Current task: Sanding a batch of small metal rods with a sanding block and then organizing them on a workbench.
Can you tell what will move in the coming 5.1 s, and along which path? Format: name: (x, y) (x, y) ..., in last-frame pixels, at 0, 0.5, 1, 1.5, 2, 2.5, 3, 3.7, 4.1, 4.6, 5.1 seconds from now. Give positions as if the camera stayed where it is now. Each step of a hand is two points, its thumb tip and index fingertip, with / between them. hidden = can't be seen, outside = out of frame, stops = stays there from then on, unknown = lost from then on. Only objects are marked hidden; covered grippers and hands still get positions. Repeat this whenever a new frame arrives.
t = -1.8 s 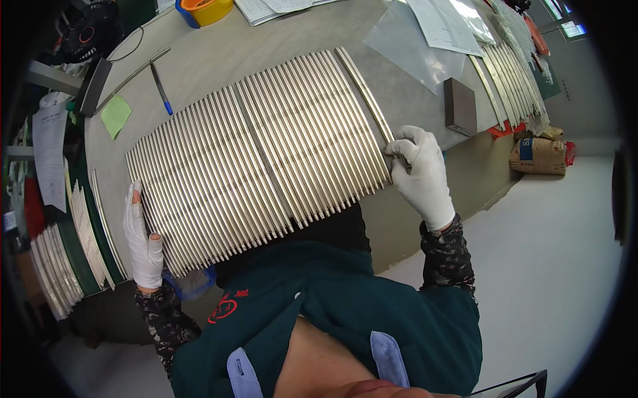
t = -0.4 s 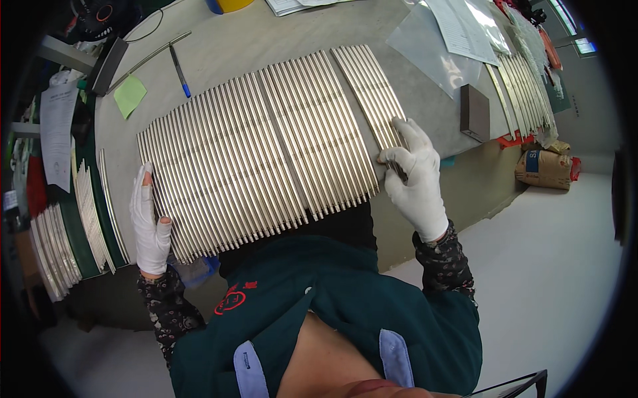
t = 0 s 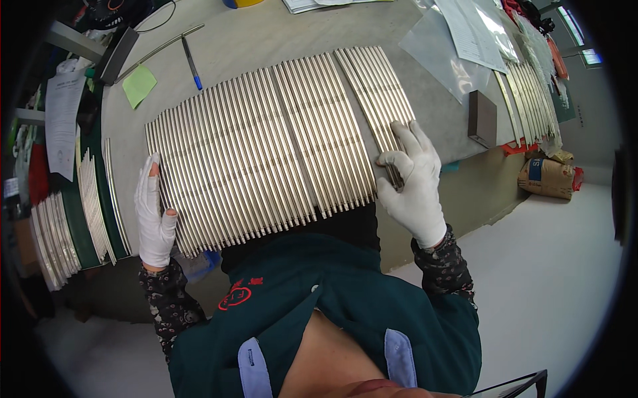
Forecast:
batch of metal rods: (254, 156) (245, 157) (241, 158) (238, 159) (229, 162) (229, 164) (223, 166) (205, 174) (200, 176) (196, 177) (190, 180)
right hand: (385, 176)/(387, 155) (372, 184)/(371, 156) (368, 192)/(353, 185) (368, 186)/(357, 182) (356, 195)/(341, 189) (338, 198)/(324, 193) (334, 201)/(314, 194) (305, 208)/(293, 195) (291, 207)/(276, 196) (276, 209)/(264, 200) (267, 208)/(254, 198)

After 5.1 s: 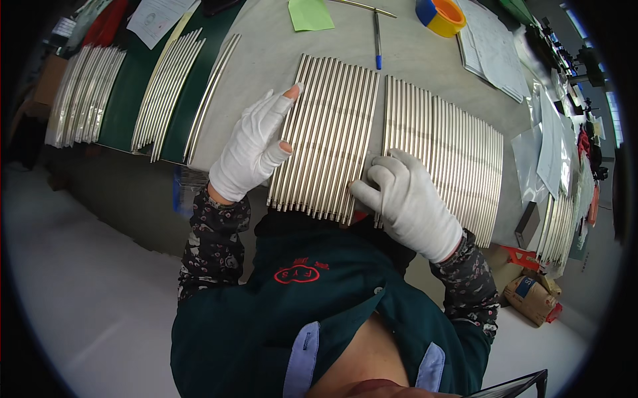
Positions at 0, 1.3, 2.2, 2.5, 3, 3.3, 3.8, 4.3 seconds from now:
batch of metal rods: (327, 137) (355, 142) (359, 128) (363, 127) (377, 136) (378, 143) (370, 141) (358, 142)
single metal rod: hidden hidden (212, 99) (212, 99) (210, 95) (255, 121) (290, 122) (269, 126)
left hand: (293, 152)/(293, 83) (288, 126)/(308, 92) (287, 125)/(307, 88) (265, 114)/(266, 91) (214, 100)/(205, 104) (252, 128)/(241, 135) (319, 228)/(340, 165) (280, 234)/(314, 164)
right hand: (374, 204)/(370, 190) (335, 185)/(331, 164) (320, 162)/(308, 148) (326, 165)/(316, 150) (387, 189)/(376, 164) (407, 202)/(402, 178) (342, 238)/(357, 170) (336, 240)/(342, 179)

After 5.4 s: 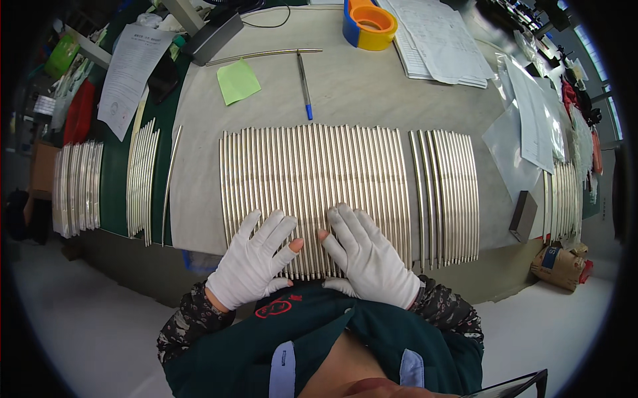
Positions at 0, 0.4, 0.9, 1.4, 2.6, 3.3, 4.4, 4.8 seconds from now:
batch of metal rods: (317, 197) (316, 199) (325, 202) (348, 204) (391, 194) (394, 197) (395, 203) (395, 205)
dark sanding block: (523, 216) (523, 216) (523, 216) (523, 216) (523, 216) (523, 216) (473, 246) (475, 238)
left hand: (287, 289)/(303, 241) (293, 289)/(306, 238) (296, 289)/(310, 230) (361, 224)/(392, 177) (433, 246)/(468, 227) (445, 200)/(467, 175) unknown
right hand: (328, 288)/(331, 229) (360, 282)/(361, 231) (432, 229)/(460, 186) (452, 242)/(470, 210) (482, 245)/(486, 227) (508, 223)/(531, 217) (455, 269)/(473, 244) (462, 264)/(475, 241)

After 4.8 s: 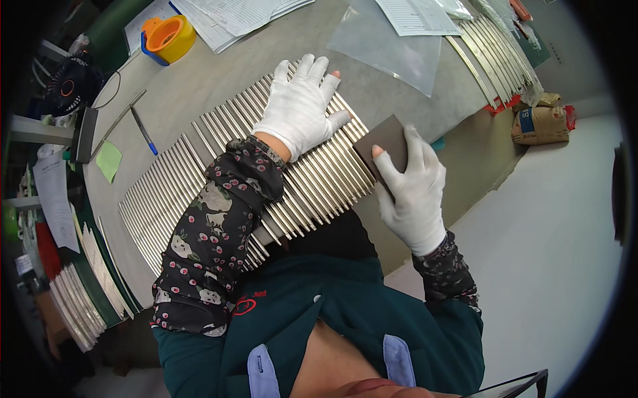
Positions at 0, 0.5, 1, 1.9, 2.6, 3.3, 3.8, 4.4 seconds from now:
batch of metal rods: (284, 169) (285, 170) (286, 170) (274, 177) (278, 177) (274, 181) (274, 181) (284, 167)
dark sanding block: (385, 151) (404, 184) (389, 170) (413, 194) (376, 170) (392, 193) (399, 207) (400, 193)
left hand: (345, 113)/(330, 71) (343, 116)/(328, 72) (343, 118)/(329, 74) (329, 123)/(317, 78) (335, 121)/(321, 75) (332, 125)/(315, 78) (332, 124)/(317, 78) (341, 113)/(328, 70)
right hand: (390, 187)/(384, 155) (402, 216)/(399, 181) (387, 195)/(380, 164) (412, 223)/(413, 188) (380, 204)/(374, 174) (390, 228)/(389, 191) (402, 231)/(393, 203) (404, 223)/(401, 192)

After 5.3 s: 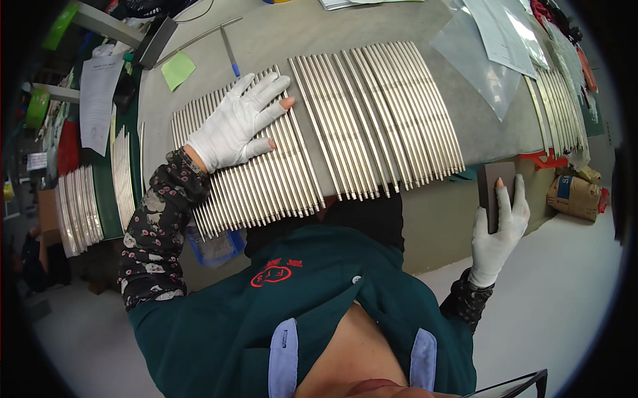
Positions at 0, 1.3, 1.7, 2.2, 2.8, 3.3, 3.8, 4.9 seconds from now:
batch of metal rods: (274, 154) (282, 141) (295, 140) (300, 137) (287, 141) (287, 142) (275, 147) (277, 164)
dark sanding block: (496, 192) (491, 108) stops
clear plastic bag: (476, 65) (476, 65) (476, 65) (473, 38) outside outside (322, 36) (318, 49)
left hand: (280, 142)/(295, 89) (269, 180)/(265, 124) (229, 178)/(219, 129) (226, 170)/(217, 128) (229, 159)/(216, 120) (224, 129)/(213, 98) (227, 107)/(216, 87) (221, 216)/(246, 171)
right hand: (485, 213)/(501, 182) (471, 170)/(495, 122) (537, 321)/(579, 292) (452, 39)/(452, 41) outside unknown

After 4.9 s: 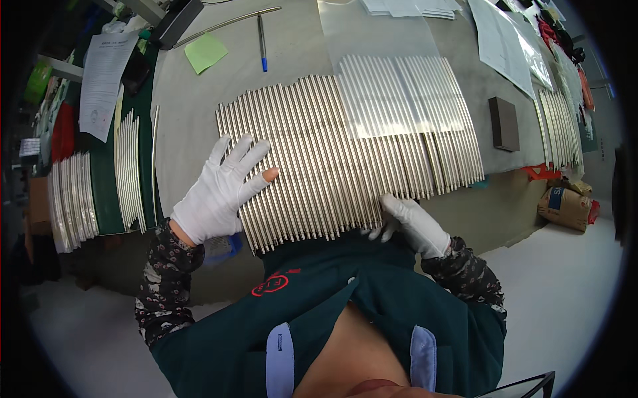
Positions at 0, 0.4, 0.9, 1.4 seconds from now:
batch of metal rods: (309, 164) (309, 166) (320, 156) (272, 48)
left hand: (240, 215)/(277, 169) (250, 205)/(291, 185) (340, 203)/(369, 211) (301, 59)/outside
right hand: (378, 202)/(368, 231) (373, 200)/(349, 215) (341, 247)/(323, 239) (273, 44)/outside

